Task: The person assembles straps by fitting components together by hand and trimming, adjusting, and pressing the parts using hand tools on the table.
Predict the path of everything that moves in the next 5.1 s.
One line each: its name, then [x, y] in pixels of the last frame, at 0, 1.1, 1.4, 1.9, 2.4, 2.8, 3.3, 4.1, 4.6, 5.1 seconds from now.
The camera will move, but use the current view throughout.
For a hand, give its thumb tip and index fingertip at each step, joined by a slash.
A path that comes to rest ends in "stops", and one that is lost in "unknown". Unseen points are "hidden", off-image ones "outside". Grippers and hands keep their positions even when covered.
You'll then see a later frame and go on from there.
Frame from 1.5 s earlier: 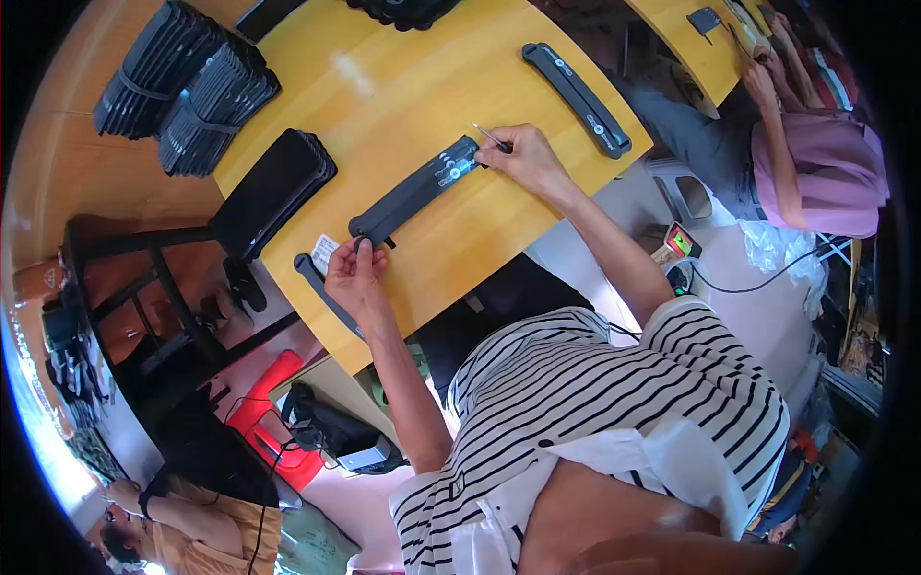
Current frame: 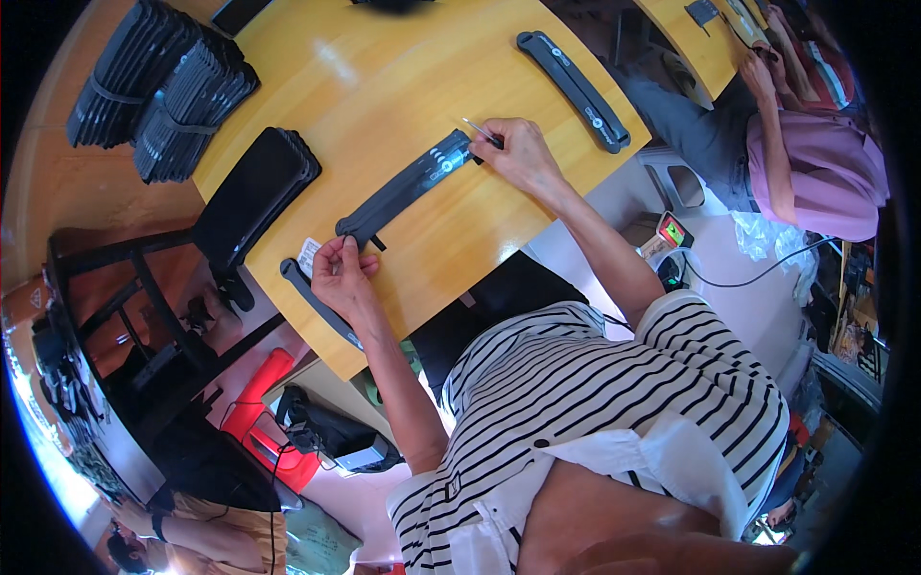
orange-handled screwdriver: [489, 137] [486, 137] [482, 137] [477, 134] [469, 125] [470, 141] [461, 153] [476, 273] [485, 357] [454, 361]
small stack of gray straps: [315, 300] [315, 300] [315, 300] [315, 300] [315, 300] [315, 300] [315, 300] [338, 323] [371, 328] [347, 351]
left hand: [348, 238]/[345, 240] [348, 236]/[345, 239] [347, 235]/[344, 238] [346, 231]/[346, 235] [341, 222]/[338, 230] [405, 218]/[363, 198] [452, 212]/[406, 175] [371, 316]/[357, 314] [409, 336]/[412, 319] [385, 348]/[386, 330]
right hand: [477, 146]/[482, 148] [475, 144]/[482, 146] [472, 144]/[479, 145] [473, 139]/[478, 139] [467, 133]/[472, 130] [476, 146]/[471, 132] [462, 179]/[454, 150] [464, 305]/[455, 297] [443, 338]/[447, 333] [460, 354]/[432, 344]

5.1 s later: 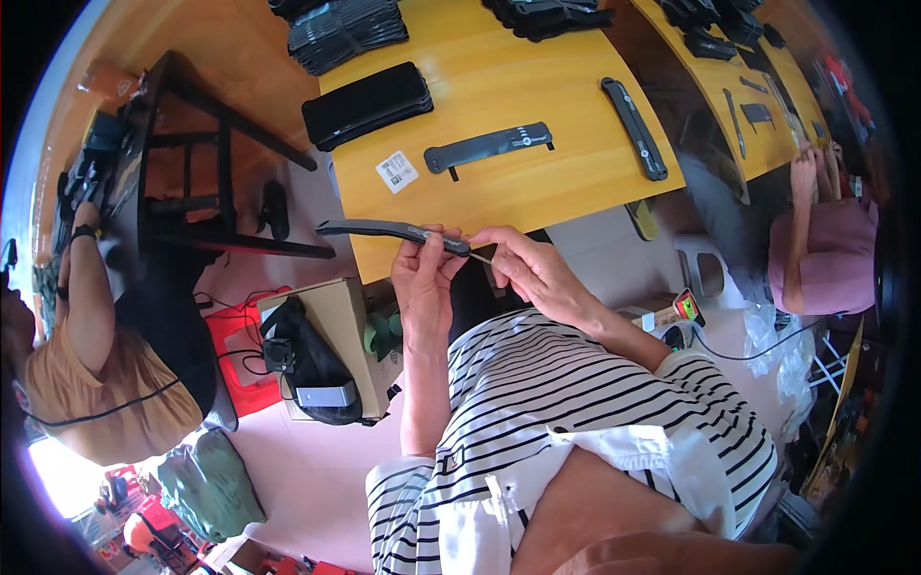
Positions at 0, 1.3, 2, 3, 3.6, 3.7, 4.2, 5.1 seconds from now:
orange-handled screwdriver: [489, 263] [487, 258] [485, 257] hidden hidden [471, 264] [487, 278] [484, 281]
small stack of gray straps: [396, 230] [386, 239] [384, 241] [373, 237] [413, 230] [397, 236] [392, 243] [390, 245]
left hand: [432, 237]/[438, 227] [453, 239]/[439, 229] [454, 238]/[439, 231] [433, 238]/[427, 228] [453, 248]/[463, 249] [431, 249]/[443, 249] [429, 253]/[439, 254] [425, 257]/[436, 258]
right hand: [498, 255]/[477, 241] [500, 263]/[477, 236] [497, 261]/[473, 236] [515, 245]/[500, 220] [485, 278]/[479, 265] [486, 268]/[472, 250] [754, 346]/[713, 358] [760, 344]/[735, 325]

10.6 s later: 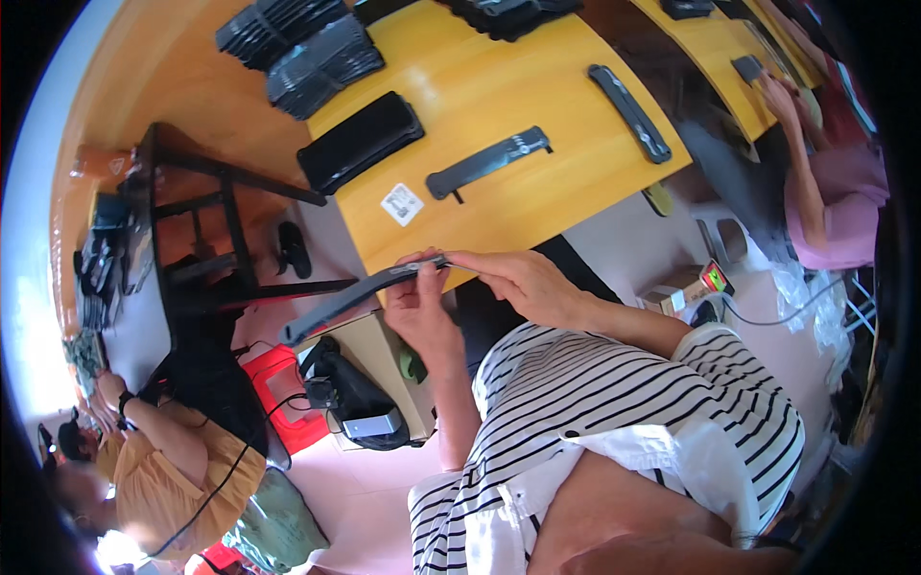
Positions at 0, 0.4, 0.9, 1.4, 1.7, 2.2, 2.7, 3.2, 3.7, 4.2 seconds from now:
orange-handled screwdriver: hidden hidden hidden [486, 263] [488, 264] [493, 267] [497, 269] [490, 274] [509, 281] [520, 281]
small stack of gray straps: [363, 290] [403, 343] [432, 341] [395, 294] [421, 325] [383, 290] [435, 249] [443, 263] [450, 249] [526, 250]
left hand: [430, 263]/[422, 253] [456, 264]/[439, 252] [460, 258]/[439, 246] [441, 258]/[430, 244] [453, 256]/[438, 244] [449, 255]/[443, 237] [435, 258]/[450, 245] [455, 268]/[468, 278] [463, 278]/[473, 292] [494, 287]/[498, 305]
right hand: [490, 279]/[457, 253] [491, 277]/[462, 253] [493, 266]/[465, 232] [492, 270]/[466, 234] [491, 262]/[464, 228] [503, 252]/[478, 229] [509, 267]/[480, 253] [498, 271]/[468, 262] [495, 280]/[463, 268] [507, 299]/[521, 288]

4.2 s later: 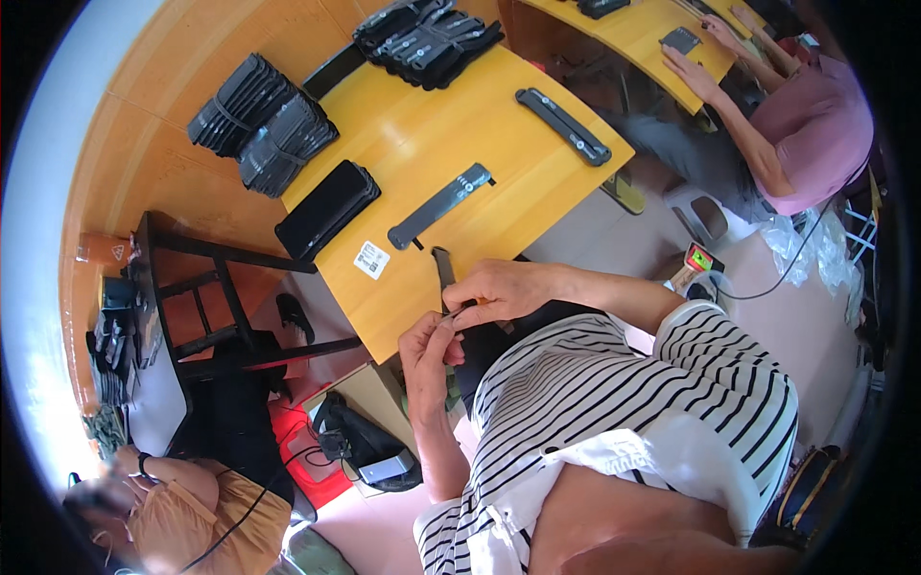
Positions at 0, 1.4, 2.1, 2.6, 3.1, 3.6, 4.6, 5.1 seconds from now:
orange-handled screwdriver: [468, 306] [475, 31] [600, 84] [623, 135] [612, 154] [603, 156] [595, 167] [594, 167]
small stack of gray straps: [446, 277] [456, 184] [373, 286] stops
gray strap with white logo: hidden [461, 65] [552, 83] [547, 141] [545, 160] [546, 161] [540, 173] [537, 178]
left hand: [446, 317]/[455, 332] [442, 261]/[444, 284] [390, 338]/[402, 347] outside/[538, 568] [399, 558]/[405, 453] [400, 568]/[399, 488] [545, 518]/[522, 513] [638, 505]/[634, 477]
right hand: [458, 324]/[472, 313] outside [593, 34]/[605, 57] [628, 88]/[639, 113] [615, 102]/[624, 128] [604, 105]/[616, 131] [591, 125]/[605, 147] [594, 121]/[605, 143]

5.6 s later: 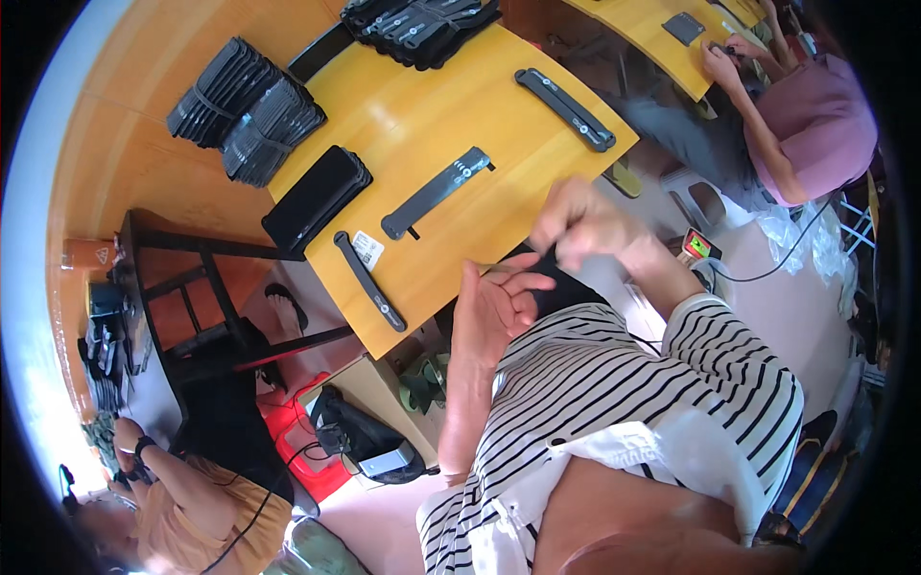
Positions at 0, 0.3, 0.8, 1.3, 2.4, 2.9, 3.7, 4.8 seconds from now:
orange-handled screwdriver: [566, 182] [545, 199] [549, 214] [508, 158] [501, 156] [499, 156] [499, 157] [491, 159]
gray strap with white logo: [512, 259] [459, 272] [463, 253] [441, 208] [437, 198] stops
left hand: [465, 259]/[532, 261] [424, 264]/[445, 252] [417, 275]/[421, 263] [393, 241]/[394, 241] [394, 235]/[393, 242] stops
right hand: [563, 252]/[585, 246] [524, 216]/[522, 227] [520, 218]/[521, 225] [489, 173]/[495, 176] [486, 166]/[495, 168] stops

